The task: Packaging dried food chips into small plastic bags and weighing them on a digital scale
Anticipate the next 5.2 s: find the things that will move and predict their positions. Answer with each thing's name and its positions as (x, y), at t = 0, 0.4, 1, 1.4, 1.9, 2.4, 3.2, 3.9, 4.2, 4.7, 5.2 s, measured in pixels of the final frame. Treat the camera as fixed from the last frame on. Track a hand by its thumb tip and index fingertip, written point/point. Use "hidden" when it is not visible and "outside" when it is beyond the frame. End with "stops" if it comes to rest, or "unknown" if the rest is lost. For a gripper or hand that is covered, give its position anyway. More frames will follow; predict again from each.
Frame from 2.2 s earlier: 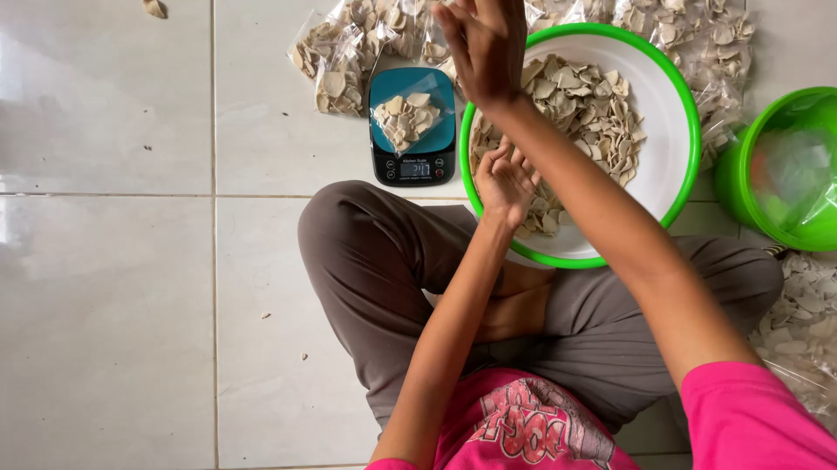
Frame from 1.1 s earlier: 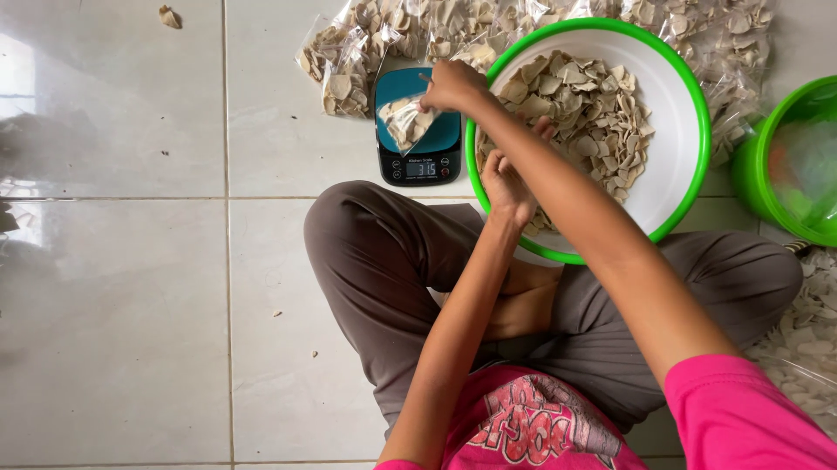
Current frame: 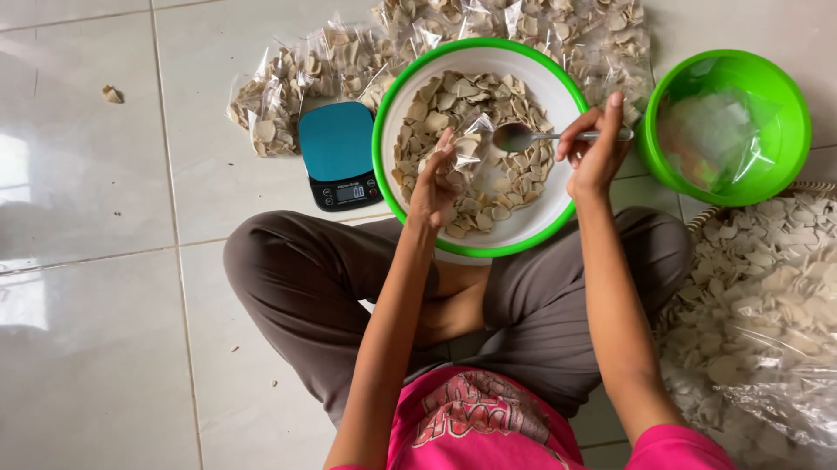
small clear plastic bag of chips: (460, 154) (466, 158) (472, 159) (462, 160) (451, 152) (371, 120) (330, 138) (333, 138) (333, 137) (324, 50) outside
metal spoon: (543, 136) (538, 142) (536, 146) (541, 143) (485, 131) (383, 97) (345, 100) (343, 103) (399, 102) (396, 67) (481, 15)
left hand: (450, 148)/(446, 131) (459, 152)/(454, 132) (461, 157)/(459, 134) (448, 155)/(453, 134) (430, 145)/(432, 131) (394, 157)/(427, 132) (403, 155)/(433, 130) (404, 154)/(439, 129) (401, 152)/(430, 121) (392, 146)/(426, 111) (393, 146)/(431, 116)
right hand: (623, 100)/(565, 135) (585, 117)/(543, 147) (569, 108)/(528, 155) (623, 115)/(561, 149) (481, 151)/(479, 138) (363, 100)/(361, 100) (355, 120)/(340, 96) (347, 133)/(337, 93) (340, 140)/(346, 105) (326, 39)/(339, 18) outside

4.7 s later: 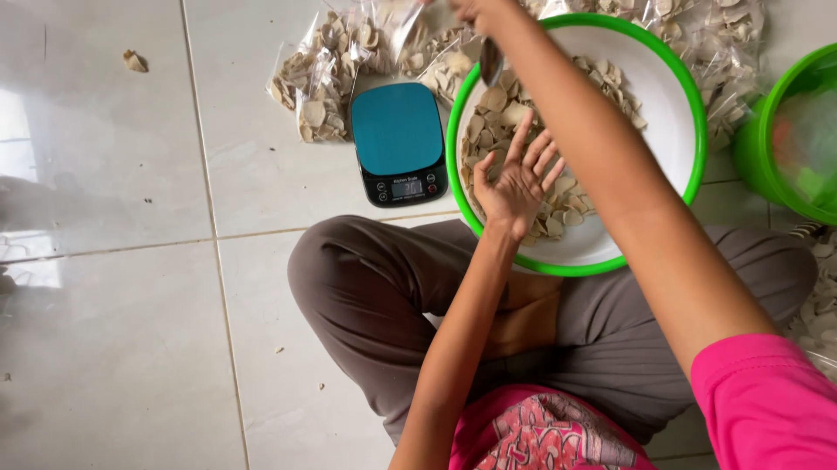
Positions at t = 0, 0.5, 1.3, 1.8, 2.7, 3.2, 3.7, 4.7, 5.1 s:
small clear plastic bag of chips: (408, 29) outside hidden hidden hidden hidden hidden hidden hidden
small clear plastic bag of chips: hidden hidden hidden (826, 146) (629, 193) (593, 186) (599, 167) (582, 189) (516, 151)
metal spoon: (489, 52) outside outside outside (771, 214) (691, 223) (663, 235) (618, 255) (603, 199)
left hand: (490, 155)/(531, 114) (490, 154)/(530, 117) (515, 160)/(542, 124) (497, 180)/(521, 138) (599, 158)/(619, 133) (576, 162)/(595, 134) (663, 237)/(685, 177) (550, 156)/(559, 164) (482, 141)/(486, 165)
right hand: (411, 15)/outside outside (811, 124)/(811, 133) (804, 155)/(810, 156) (696, 158)/(670, 150) (621, 199)/(604, 160) (572, 206)/(563, 188) (591, 233)/(555, 203) (606, 169)/(602, 196)

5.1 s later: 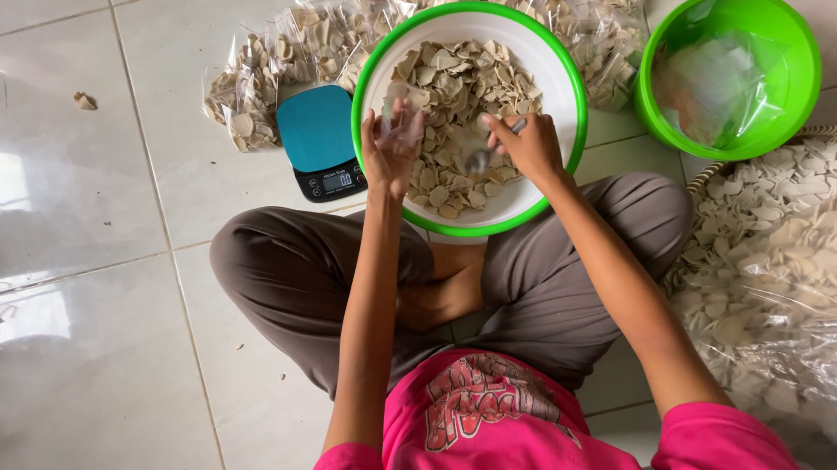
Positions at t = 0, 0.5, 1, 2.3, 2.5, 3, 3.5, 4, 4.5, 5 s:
small clear plastic bag of chips: (403, 115) (402, 118) (408, 127) (409, 127) (410, 126) (405, 126) (409, 125) (405, 133) (404, 110) (413, 109)
metal spoon: (492, 149) (481, 156) (472, 183) (473, 177) (463, 117) (491, 146) (487, 198) (469, 123) (484, 72) (465, 178)
left hand: (370, 110)/(379, 131) (372, 114)/(377, 123) (378, 118)/(384, 121) (381, 119)/(383, 133) (385, 117)/(386, 127) (380, 119)/(383, 124) (382, 118)/(385, 127) (382, 120)/(384, 130) (395, 126)/(383, 97) (384, 116)/(398, 90)
right hand: (487, 120)/(491, 147) (493, 158)/(494, 151) (488, 188)/(468, 186) (501, 169)/(486, 171) (496, 114)/(481, 109) (525, 151)/(501, 142) (510, 192)/(492, 204) (503, 108)/(483, 115) (524, 71)/(501, 72) (484, 181)/(455, 177)

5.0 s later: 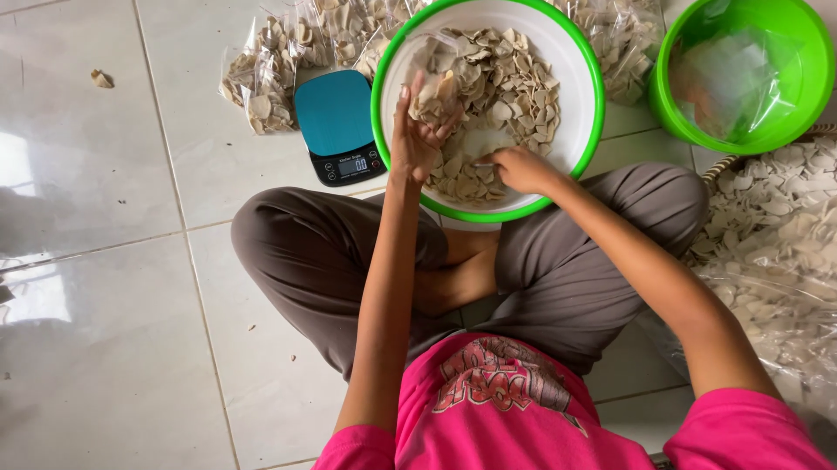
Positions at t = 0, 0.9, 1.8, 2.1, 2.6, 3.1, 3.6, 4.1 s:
small clear plastic bag of chips: (435, 91) (434, 96) (434, 90) (433, 94) (430, 97) (431, 93) (402, 79) (327, 111)
metal spoon: (481, 163) (501, 66) (512, 166) (497, 182) (505, 108) (476, 38) (357, 50) (314, 74)
left hand: (408, 96)/(420, 73) (403, 97)/(426, 80) (443, 96)/(414, 124) (445, 106)/(415, 133) (437, 118)/(432, 128) (430, 113)/(433, 115) (429, 115)/(403, 83) (426, 106)/(404, 66)
right hand: (500, 166)/(471, 163) (533, 58)/(501, 62) (528, 167)/(508, 167) (519, 176)/(496, 184) (541, 104)/(512, 104) (503, 55)/(493, 42) (381, 51)/(381, 50) (327, 80)/(331, 88)

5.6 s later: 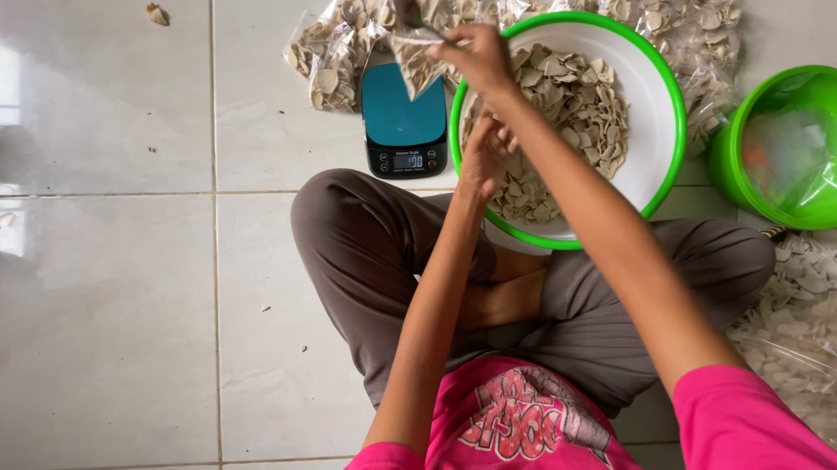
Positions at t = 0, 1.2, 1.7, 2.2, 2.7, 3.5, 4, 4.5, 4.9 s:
small clear plastic bag of chips: (418, 63) (526, 104) (526, 105) (522, 104) (521, 105) (521, 108) (515, 112) (524, 105) (519, 117)
metal spoon: (425, 25) (546, 212) (597, 154) (607, 64) (551, 208) (611, 87) (549, 78) (615, 89) (540, 88)
left hand: (496, 112)/(498, 109) (490, 106)/(493, 83) (479, 108)/(492, 90) (478, 110)/(486, 91) (477, 109)/(483, 88) (475, 112)/(483, 91) (476, 111)/(485, 91) (477, 110)/(487, 89) (475, 110)/(488, 96)
right hand: (429, 50)/(435, 50) (557, 207)/(555, 221) (623, 152)/(609, 171) (649, 91)/(627, 80) (571, 212)/(557, 222) (642, 91)/(620, 105) (555, 101)/(555, 92) (649, 80)/(654, 91) (550, 103)/(570, 98)

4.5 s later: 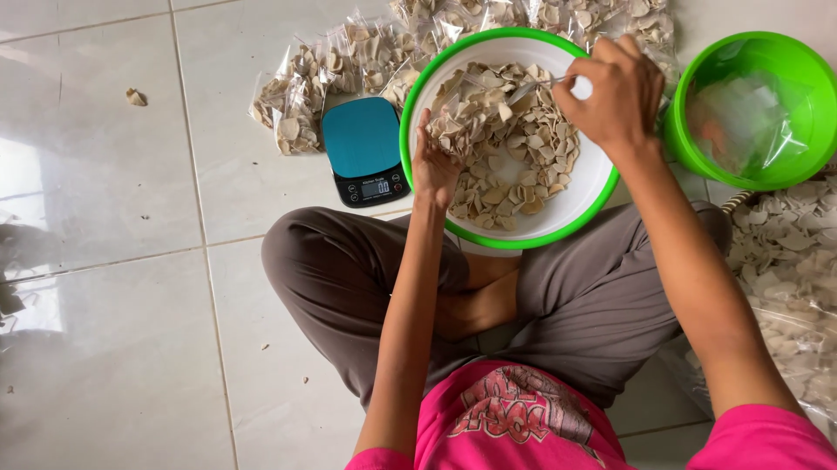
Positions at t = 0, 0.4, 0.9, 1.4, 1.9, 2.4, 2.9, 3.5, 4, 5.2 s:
small clear plastic bag of chips: (463, 115) (457, 127) (443, 106) (343, 136) (355, 139) (354, 140) (344, 111) (444, 124) (464, 123) (435, 118)
metal spoon: (534, 86) (462, 98) (419, 71) (326, 116) (342, 104) (337, 110) (337, 72) (492, 97) (531, 112) (422, 70)
left hand: (420, 127)/(427, 107) (420, 127)/(431, 112) (410, 133)/(435, 108) (419, 124)/(444, 117) (421, 124)/(446, 110) (420, 125)/(446, 106) (434, 123)/(445, 115) (445, 127)/(449, 117) (455, 122)/(450, 103) (434, 120)/(436, 106)
right hand: (561, 73)/(569, 82) (473, 110)/(493, 102) (437, 70)/(448, 59) (346, 119)/(359, 103) (359, 115)/(371, 105) (353, 128)/(362, 109) (356, 95)/(369, 89) (529, 91)/(542, 114) (549, 106)/(561, 109) (432, 85)/(445, 86)

